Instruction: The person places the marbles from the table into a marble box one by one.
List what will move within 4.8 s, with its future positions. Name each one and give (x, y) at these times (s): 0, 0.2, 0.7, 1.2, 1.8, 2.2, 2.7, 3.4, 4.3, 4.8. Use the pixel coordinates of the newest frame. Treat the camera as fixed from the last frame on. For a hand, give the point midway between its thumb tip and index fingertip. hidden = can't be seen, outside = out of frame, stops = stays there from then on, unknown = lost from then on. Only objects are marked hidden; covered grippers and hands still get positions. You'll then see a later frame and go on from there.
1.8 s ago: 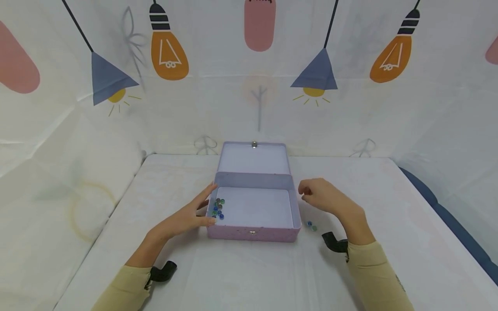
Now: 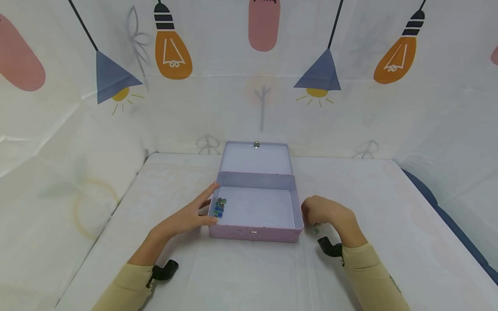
blue glass marble: hidden hidden hidden hidden hidden (289, 192) (281, 199) hidden (226, 219) (226, 219)
right hand: (312, 224) (312, 220) (308, 207) (303, 196) (294, 190) (285, 196) (278, 203) (275, 212) (275, 213) (280, 205)

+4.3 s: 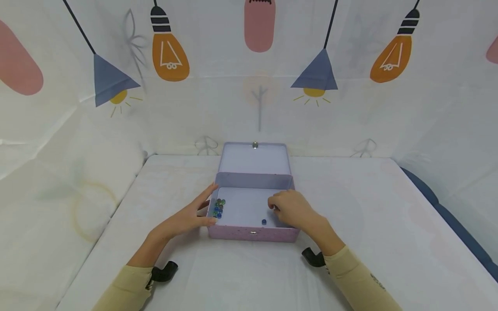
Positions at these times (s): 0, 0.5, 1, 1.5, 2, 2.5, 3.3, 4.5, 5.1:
right hand: (274, 212) (278, 205) (294, 194) (307, 206) (315, 227) (316, 229) (319, 227) (310, 204) (297, 190)

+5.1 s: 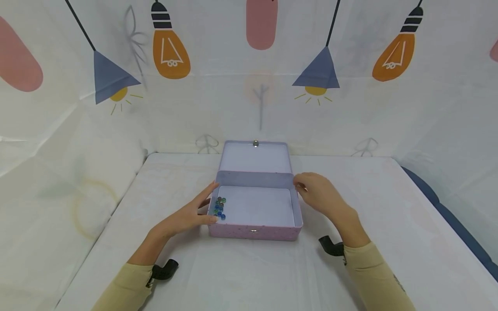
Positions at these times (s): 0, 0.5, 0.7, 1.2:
pale green glass marble: hidden (285, 190) (279, 193) (273, 205)
right hand: (298, 189) (284, 194) (278, 198) (271, 209)

